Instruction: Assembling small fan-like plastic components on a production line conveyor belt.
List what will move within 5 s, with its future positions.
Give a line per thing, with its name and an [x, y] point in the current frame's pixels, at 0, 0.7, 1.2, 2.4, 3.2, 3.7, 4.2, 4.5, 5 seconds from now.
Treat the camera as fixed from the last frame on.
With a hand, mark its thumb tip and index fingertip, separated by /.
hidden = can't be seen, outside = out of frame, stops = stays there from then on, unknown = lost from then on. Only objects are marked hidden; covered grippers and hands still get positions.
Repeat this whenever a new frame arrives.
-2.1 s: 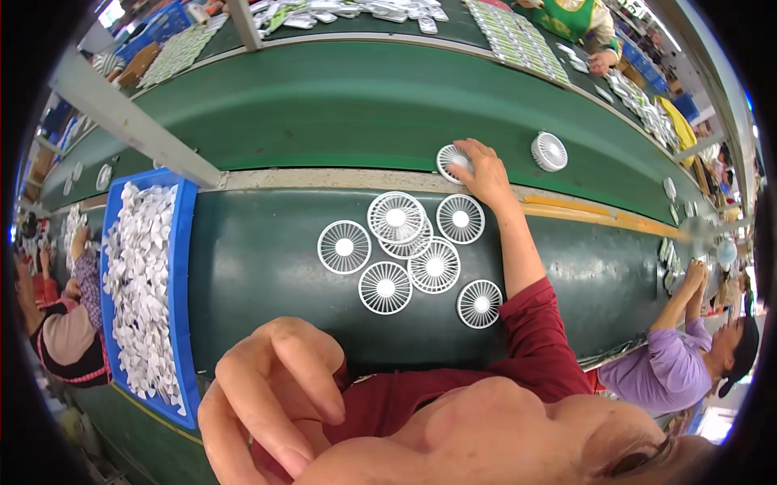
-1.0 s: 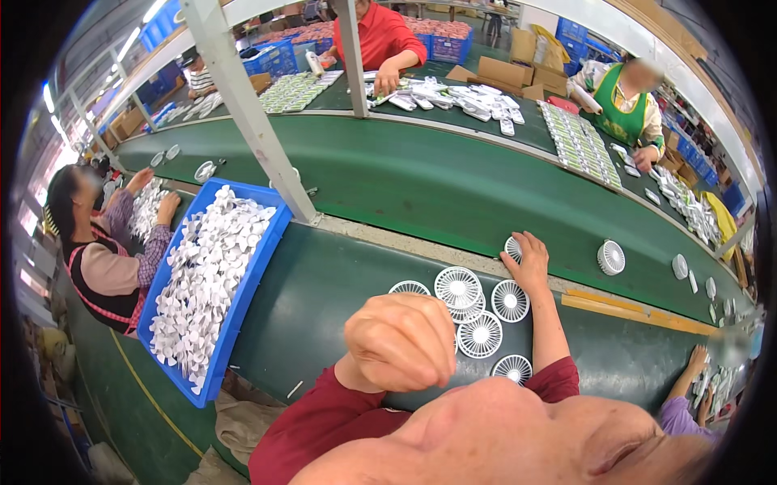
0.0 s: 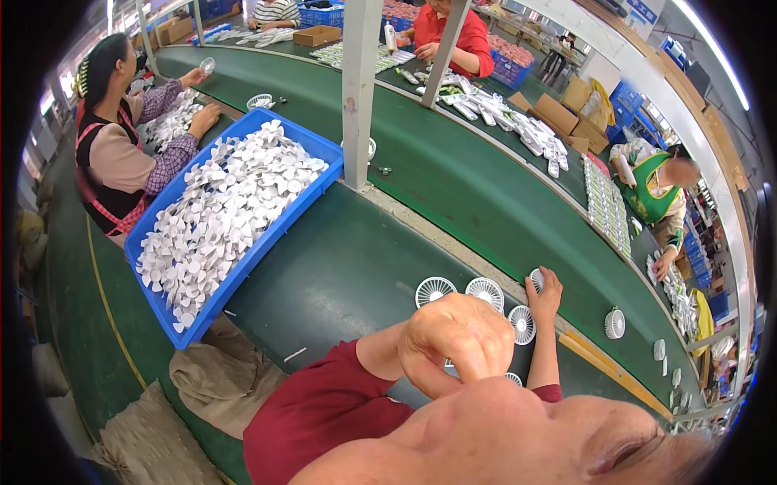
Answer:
white round fan grille: [537, 280] [535, 279] [534, 278] [556, 293] [586, 297] [638, 335] stops
white fan head with blades: [364, 149] [364, 149] [367, 167] [538, 284] [589, 295] [637, 335] stops
white round fan grille: [521, 325] [521, 325] [521, 325] [521, 325] [521, 325] [515, 323] [528, 320] [542, 305] [557, 299]
left hand: [460, 412]/[472, 398] [519, 269]/[530, 273] [389, 154]/[391, 152] [504, 252]/[512, 253] [515, 288]/[523, 269] [505, 284]/[515, 274] [501, 291]/[507, 285] [502, 295]/[506, 291] [504, 297]/[507, 293]
right hand: [528, 281]/[541, 269] [530, 279]/[545, 268] [522, 279]/[540, 268] [499, 286]/[524, 258] [568, 282]/[583, 279] [495, 320]/[506, 290] [518, 298]/[526, 296] [538, 287]/[542, 282] [557, 282]/[558, 288]

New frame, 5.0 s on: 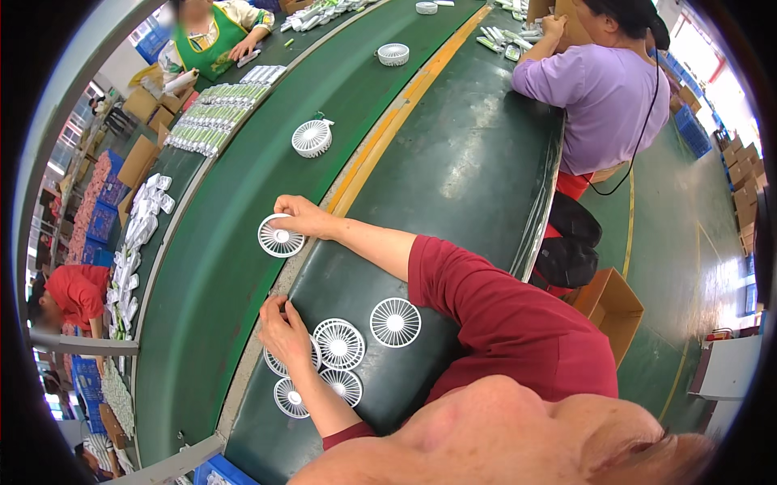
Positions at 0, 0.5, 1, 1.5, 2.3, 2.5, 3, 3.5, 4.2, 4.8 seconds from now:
white round fan grille: [282, 235] [283, 237] [283, 238] [279, 227] [284, 236] [279, 242] [260, 276] [244, 371] [254, 326] [270, 175]
white fan head with blades: hidden hidden [189, 439] [189, 439] [189, 439] [189, 432] [202, 374] [233, 392] [252, 332] [270, 177]
white round fan grille: [288, 353] [288, 353] [288, 353] [288, 353] [288, 353] [288, 353] [288, 353] [288, 353] [288, 353] [308, 356]
left hand: [286, 305]/[282, 299] [286, 304]/[282, 299] [286, 304]/[282, 300] [287, 305]/[283, 301] [211, 346]/[201, 331] [183, 403]/[178, 400] [198, 351]/[197, 354] [230, 335]/[238, 307] [243, 326]/[230, 314] [245, 327]/[238, 320]
right hand: [268, 223]/[276, 218] [268, 228]/[277, 221] [268, 230]/[277, 223] [272, 232]/[276, 220] [292, 240]/[280, 221] [288, 245]/[275, 224] [273, 271]/[254, 251] [275, 355]/[237, 338] [252, 320]/[229, 297] [321, 365]/[288, 352]

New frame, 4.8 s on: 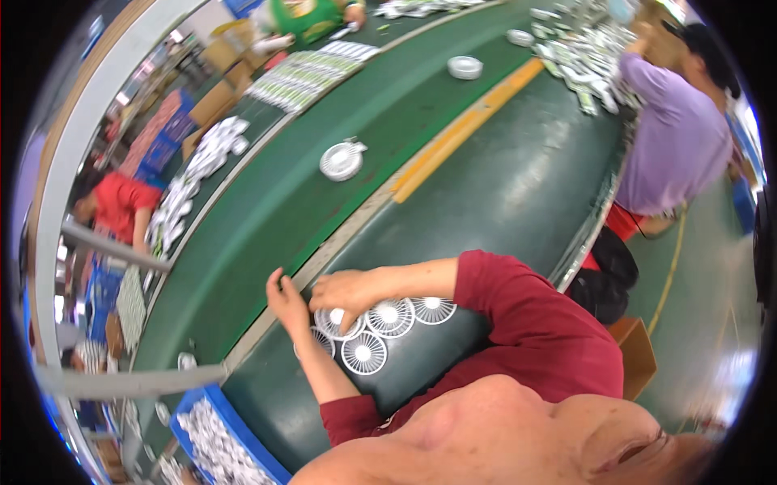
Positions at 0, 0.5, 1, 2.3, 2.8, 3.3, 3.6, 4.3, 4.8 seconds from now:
white round fan grille: [338, 316] [320, 247] [335, 244] [314, 251] [319, 256] [317, 252] [363, 165] [399, 120] [399, 120]
white fan head with blades: [187, 361] [187, 361] [187, 361] [296, 272] [311, 264] [308, 260] [360, 170] [399, 123] [399, 123]
white round fan grille: hidden [339, 319] [339, 319] [339, 319] [339, 319] [339, 319] [339, 319] [326, 307] [335, 337]
left hand: [283, 278]/[277, 271] [289, 281]/[280, 273] [215, 309]/[198, 309] [275, 275]/[270, 269] [276, 275]/[287, 257] [289, 284]/[278, 271] [304, 262]/[291, 255] [275, 285]/[267, 279] [277, 282]/[273, 277]
right hand: [346, 330]/[318, 310] [319, 255]/[319, 243] [336, 272]/[323, 253] [314, 291]/[286, 258] [309, 299]/[280, 263] [301, 283]/[283, 258] [337, 195]/[332, 160] [337, 313]/[303, 293] [342, 344]/[325, 343]

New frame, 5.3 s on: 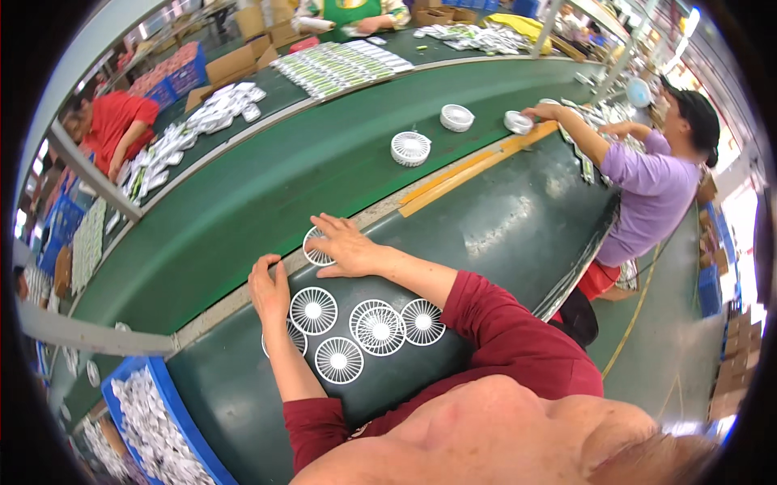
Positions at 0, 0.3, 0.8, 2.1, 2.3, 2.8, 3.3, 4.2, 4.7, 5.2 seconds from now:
white round fan grille: [321, 246] [325, 240] [322, 241] [318, 243] [318, 244] [315, 240] [324, 240] [312, 242] [305, 244] [318, 241]
white fan head with blades: hidden hidden [152, 313] [152, 313] [152, 313] [152, 313] [152, 313] [152, 313] [160, 296] [246, 260]
left hand: [277, 265]/[274, 259] [287, 269]/[280, 259] [284, 269]/[278, 257] [279, 267]/[275, 252] [280, 268]/[275, 254] [279, 269]/[277, 251] [294, 266]/[290, 251] [279, 260]/[268, 248] [167, 287]/[155, 289] [217, 257]/[215, 254]

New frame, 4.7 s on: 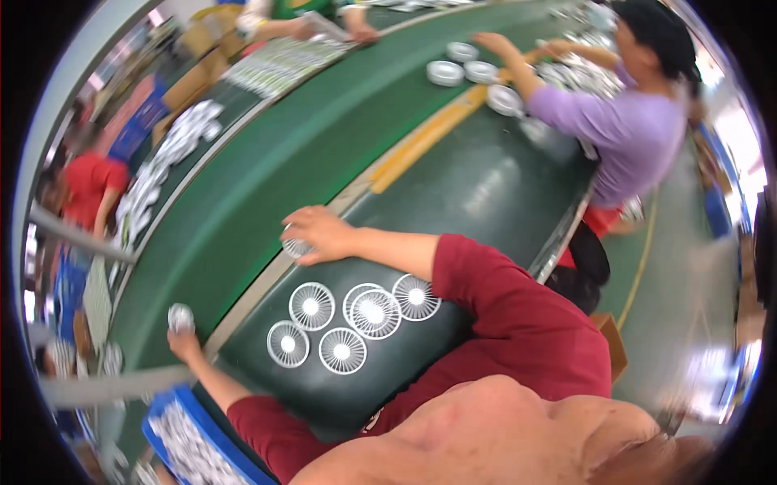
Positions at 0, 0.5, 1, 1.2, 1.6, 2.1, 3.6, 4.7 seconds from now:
white round fan grille: [296, 241] [330, 229] [344, 241] [324, 253] [334, 241] [336, 167] [396, 92] [396, 92]
white fan head with blades: [181, 320] [248, 269] [291, 253] [300, 259] [302, 253] [333, 168] [396, 94] [396, 94]
white round fan grille: [311, 307] [311, 307] [311, 307] [311, 307] [311, 307] [311, 307] [311, 230] [310, 228]
left hand: [186, 310]/[177, 315] [221, 273]/[220, 269] [250, 254]/[263, 238] [255, 254]/[270, 237] [261, 266]/[257, 250] [297, 245]/[276, 232] [273, 257]/[268, 247] [276, 257]/[271, 246]
right hand: [311, 254]/[295, 230] [299, 264]/[282, 233] [291, 282]/[270, 252] [292, 288]/[270, 261] [282, 270]/[266, 246] [316, 197]/[313, 168] [308, 245]/[299, 217] [310, 254]/[298, 214]

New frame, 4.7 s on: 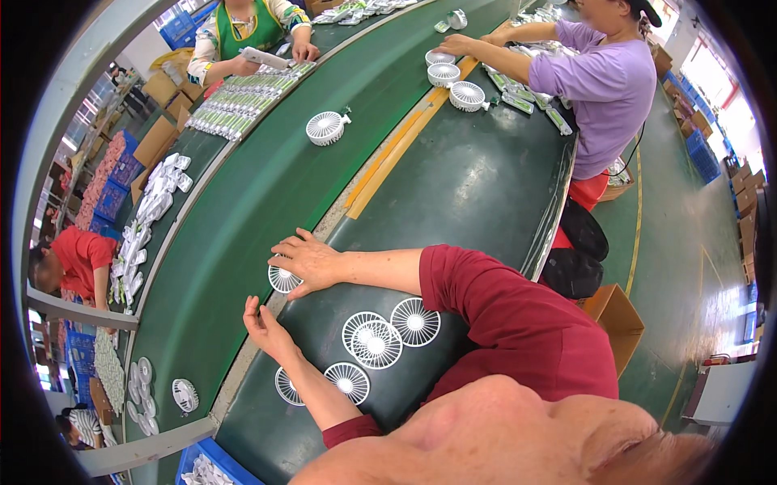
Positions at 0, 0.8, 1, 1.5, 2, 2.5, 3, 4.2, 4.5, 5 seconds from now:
white round fan grille: [285, 273] [286, 274] [286, 274] [279, 274] [283, 277] [264, 309] [257, 310] [264, 324] [256, 313] [262, 226]
white fan head with blades: [185, 394] [185, 394] [185, 394] [185, 394] [194, 365] [248, 317] [250, 340] [258, 342] [253, 329] [261, 233]

